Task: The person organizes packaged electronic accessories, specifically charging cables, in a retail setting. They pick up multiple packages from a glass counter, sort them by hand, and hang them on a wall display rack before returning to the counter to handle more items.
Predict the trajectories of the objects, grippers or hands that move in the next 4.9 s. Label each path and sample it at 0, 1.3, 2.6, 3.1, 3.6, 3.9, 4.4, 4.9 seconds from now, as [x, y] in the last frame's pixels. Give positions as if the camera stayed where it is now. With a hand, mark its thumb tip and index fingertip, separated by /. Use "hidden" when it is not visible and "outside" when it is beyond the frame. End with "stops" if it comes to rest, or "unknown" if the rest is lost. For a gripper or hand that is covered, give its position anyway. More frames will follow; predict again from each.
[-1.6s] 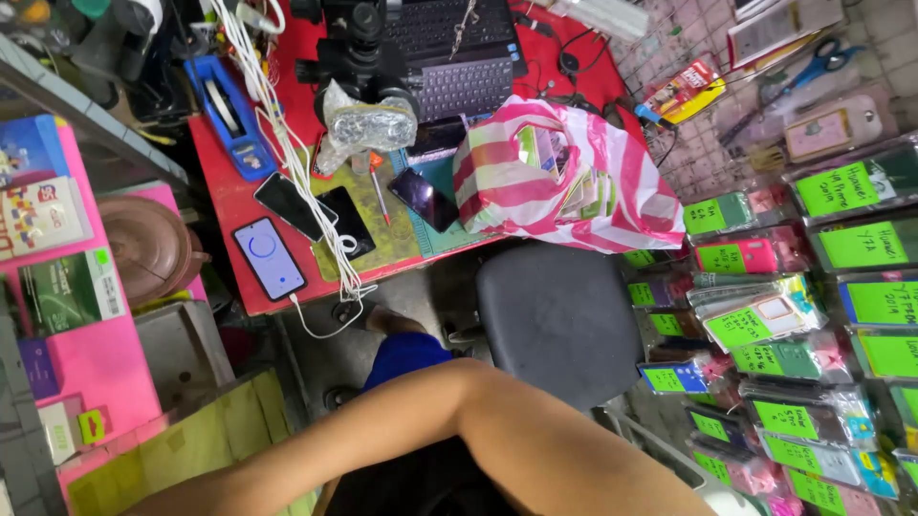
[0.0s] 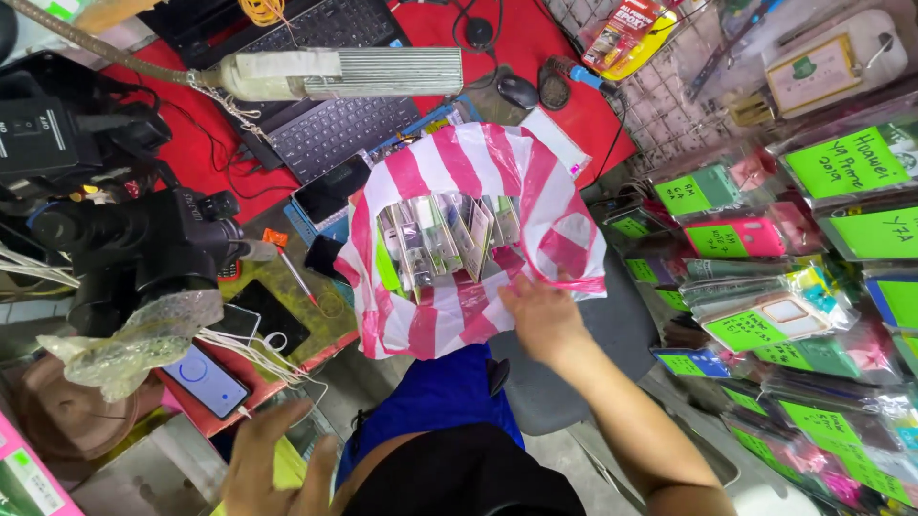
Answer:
pink and white striped plastic bag: [473, 238] [499, 250] [485, 253] [481, 252] [490, 242] [490, 240] [468, 240] [468, 240]
left hand: [340, 421]/[320, 389] [398, 373]/[367, 287] [391, 386]/[365, 312] [378, 388]/[345, 317] [350, 406]/[308, 339] [306, 456]/[269, 401] outside outside
right hand: [535, 322]/[499, 290] [571, 276]/[591, 214] [542, 283]/[565, 207] [508, 300]/[516, 240] [486, 332]/[488, 275] [460, 363]/[472, 316] outside outside

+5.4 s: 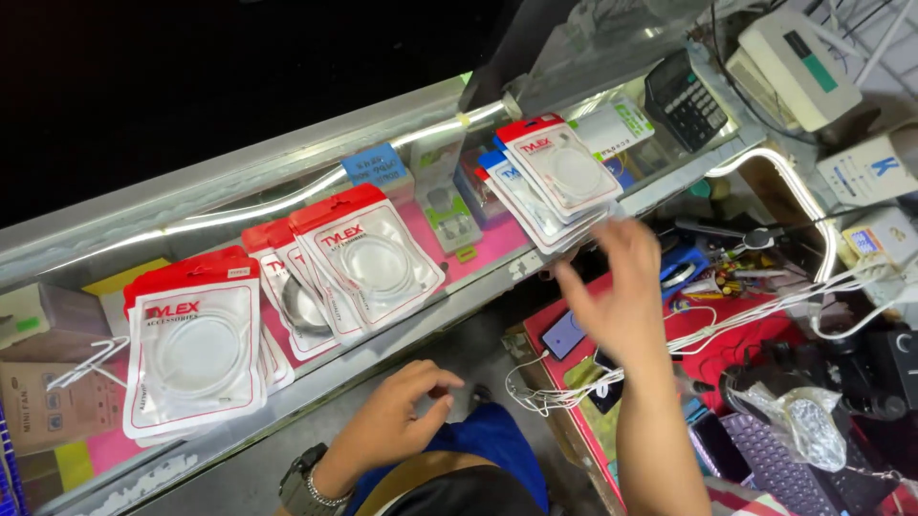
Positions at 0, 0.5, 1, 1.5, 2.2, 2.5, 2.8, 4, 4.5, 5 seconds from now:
red Tylex white cable pack with price sticker: [562, 166] [541, 184] [536, 201] [508, 329] [447, 376] [416, 380] [411, 386] [412, 370] [395, 384] [414, 373]
red Tylex black cable pack: hidden hidden hidden [664, 310] [641, 274] [567, 224] [559, 215] [581, 217] stops
red Tylex white cable pack: hidden hidden hidden hidden [537, 342] [501, 357] [493, 354] [545, 290] [572, 248] [569, 235]
blue Tylex white cable pack: hidden hidden hidden hidden [502, 340] [468, 350] [459, 350] [481, 337] [449, 368] [472, 359]
left hand: [448, 401]/[465, 392] [511, 301]/[492, 271] [549, 224]/[497, 200] [528, 336]/[517, 293] [477, 388]/[473, 327] [441, 396]/[433, 339] [432, 399]/[420, 339] [436, 385]/[423, 333] [401, 394]/[416, 347] [425, 392]/[425, 346]
right hand: [562, 271]/[590, 227] [544, 201]/[581, 161] [548, 229]/[558, 191] [606, 334]/[579, 289] [622, 250]/[609, 242] [580, 195]/[598, 161] [526, 252]/[528, 212] [579, 301]/[561, 287] [603, 268]/[589, 248] [601, 243]/[595, 227]

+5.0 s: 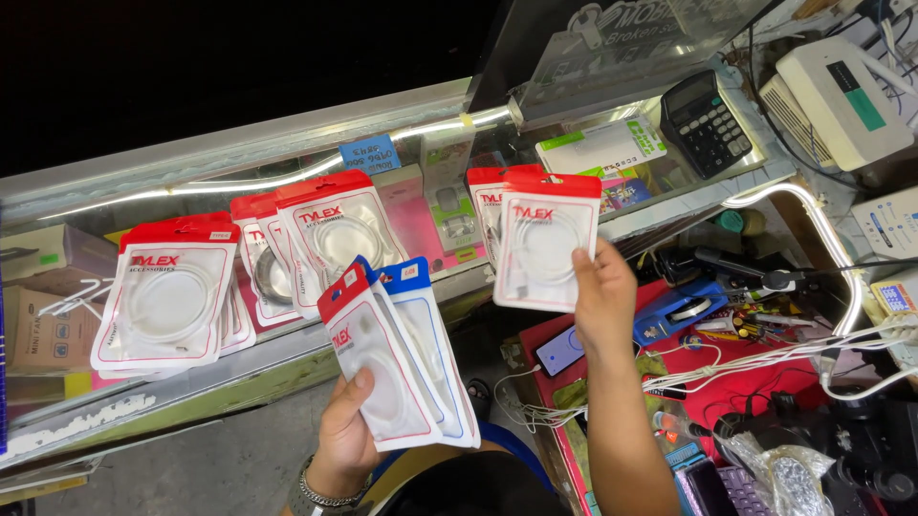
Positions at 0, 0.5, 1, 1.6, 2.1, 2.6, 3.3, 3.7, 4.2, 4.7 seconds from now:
red Tylex white cable pack with price sticker: [377, 358] [370, 356] [333, 349] [305, 346] [314, 353] [327, 381] [282, 404] [96, 489] [184, 437] [283, 393]
red Tylex black cable pack: [491, 209] [491, 209] [491, 209] [478, 228] [490, 257] [454, 277] [465, 307] [326, 247] hidden hidden
red Tylex white cable pack: [546, 241] [577, 199] [561, 213] [529, 211] [615, 253] [592, 270] [560, 271] [438, 209] [328, 231] [325, 226]
red Tylex black cable pack: hidden hidden hidden hidden hidden hidden [329, 333] [164, 405] [244, 355] [337, 304]
blue Tylex white cable pack: [425, 350] [426, 340] [386, 319] [361, 314] [368, 330] [369, 370] [346, 375] [150, 443] [241, 399] [346, 367]
blue Tylex white cable pack: [393, 338] [390, 339] [353, 326] [328, 324] hidden hidden hidden hidden hidden [304, 363]
left hand: [368, 374]/[383, 331] [361, 371]/[366, 329] [325, 367]/[327, 317] [300, 368]/[297, 318] [309, 373]/[312, 315] [321, 393]/[346, 342] [292, 424]/[282, 364] [121, 498]/[118, 442] [192, 461]/[182, 394] [284, 413]/[285, 355]
right hand: [577, 252]/[575, 236] [613, 206]/[613, 182] [594, 219]/[593, 199] [514, 243]/[544, 219] [578, 293]/[597, 250] [550, 311]/[578, 257] [542, 313]/[549, 279] [440, 241]/[463, 200] [350, 257]/[391, 201] [385, 343]/[399, 360]

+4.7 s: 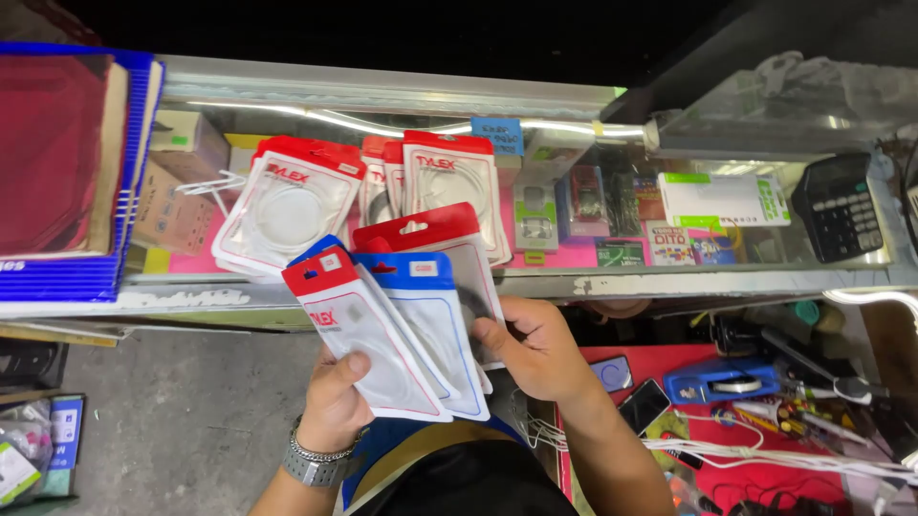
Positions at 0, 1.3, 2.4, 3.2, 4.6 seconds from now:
red Tylex white cable pack with price sticker: [364, 337] [378, 337] [387, 309] [343, 305] [283, 306]
red Tylex black cable pack: [448, 272] [632, 295] [452, 190] [452, 190] hidden
red Tylex white cable pack: hidden hidden [438, 282] [617, 234] [451, 182]
blue Tylex white cable pack: [426, 333] [426, 349] [460, 319] [407, 299] [358, 287]
blue Tylex white cable pack: [390, 315] hidden [416, 289] [370, 284] [317, 274]
left hand: [364, 357]/[372, 302] [365, 335]/[400, 306] [378, 328]/[380, 279] [341, 323]/[341, 276] [287, 325]/[267, 271]
right hand: [483, 324]/[483, 343] [628, 331]/[620, 294] [459, 355]/[449, 328] [598, 292]/[593, 272] [479, 219]/[502, 181]

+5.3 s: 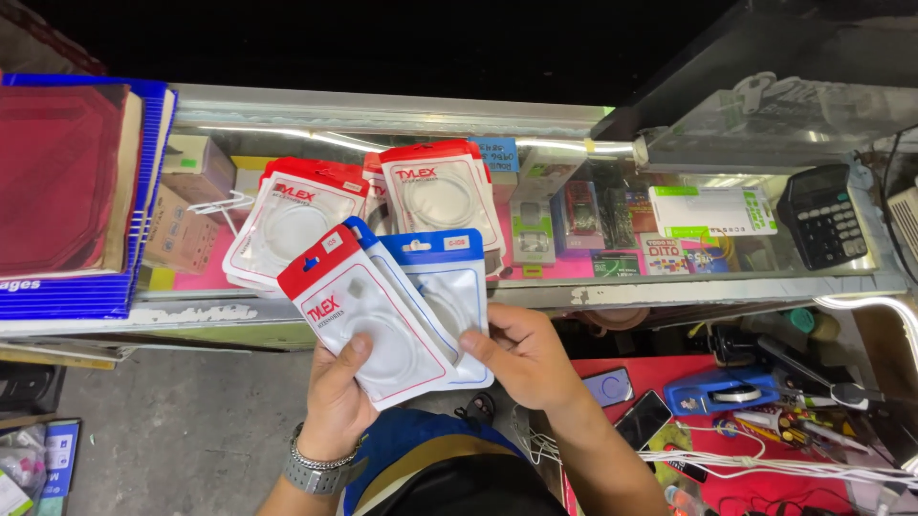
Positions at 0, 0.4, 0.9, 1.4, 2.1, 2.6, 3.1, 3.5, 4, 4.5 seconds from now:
red Tylex white cable pack with price sticker: [361, 318] [361, 312] [353, 311] [358, 314] [383, 307] [407, 312] [434, 305] [449, 325] [458, 327] [499, 331]
blue Tylex white cable pack: [445, 304] [548, 280] [573, 273] [603, 242] [610, 228] stops
blue Tylex white cable pack: [402, 294] [413, 310] [412, 309] [430, 313] [546, 289] [579, 285] [572, 306] [510, 332] [486, 339] [548, 323]
left hand: [364, 339]/[355, 288] [369, 334]/[360, 287] [358, 329]/[344, 281] [369, 333]/[351, 282] [385, 326]/[380, 290] [392, 329]/[403, 306] [394, 299]/[431, 309] [430, 318]/[460, 326] [469, 351]/[485, 310] [485, 362]/[497, 350]
right hand: [467, 337]/[450, 326] [565, 318]/[552, 293] [597, 310]/[579, 281] [624, 255]/[613, 243] [568, 323]/[558, 301] [603, 320]/[593, 295] [595, 328]/[590, 304] [545, 342]/[539, 314] [516, 357]/[516, 323] [569, 342]/[562, 318]

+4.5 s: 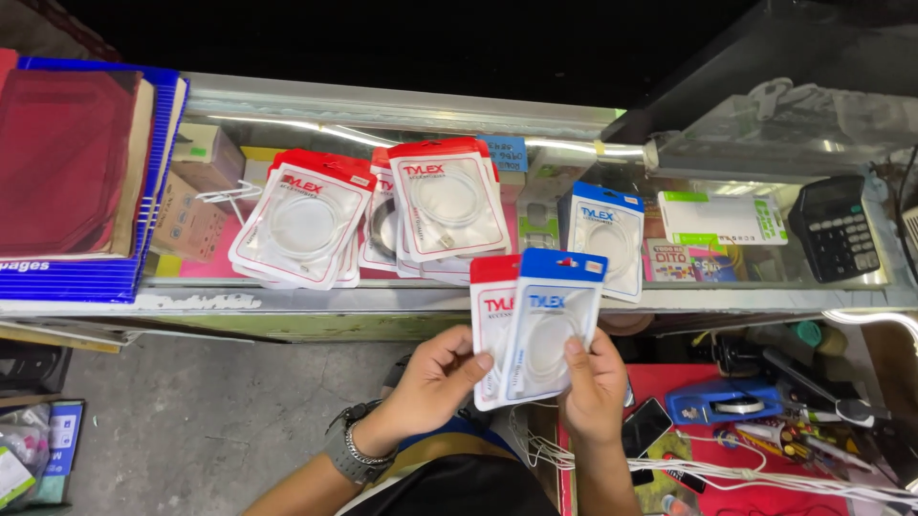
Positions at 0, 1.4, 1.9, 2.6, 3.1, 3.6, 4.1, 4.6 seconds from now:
red Tylex white cable pack with price sticker: [502, 330] [547, 345] [587, 303] [579, 237] [630, 242] [626, 260] [615, 263] [617, 281]
blue Tylex white cable pack: [605, 236] [605, 236] [605, 236] [618, 241] [664, 218] [656, 238] [643, 222] [639, 229]
blue Tylex white cable pack: [552, 324] [509, 322] [546, 287] [590, 245] [644, 227] [633, 245] [621, 234] [626, 243]
left hand: [487, 360]/[499, 348] [500, 360]/[506, 353] [484, 357]/[483, 343] [472, 353]/[473, 345] [582, 302]/[556, 232] [573, 260]/[581, 233] [581, 267]/[579, 240] [584, 276]/[586, 243]
right hand: [572, 343]/[566, 319] [543, 376]/[552, 352] [593, 324]/[603, 311] [584, 251]/[604, 249] [623, 256]/[638, 243] [585, 262]/[593, 279] [581, 278]/[600, 245] [608, 280]/[649, 267]

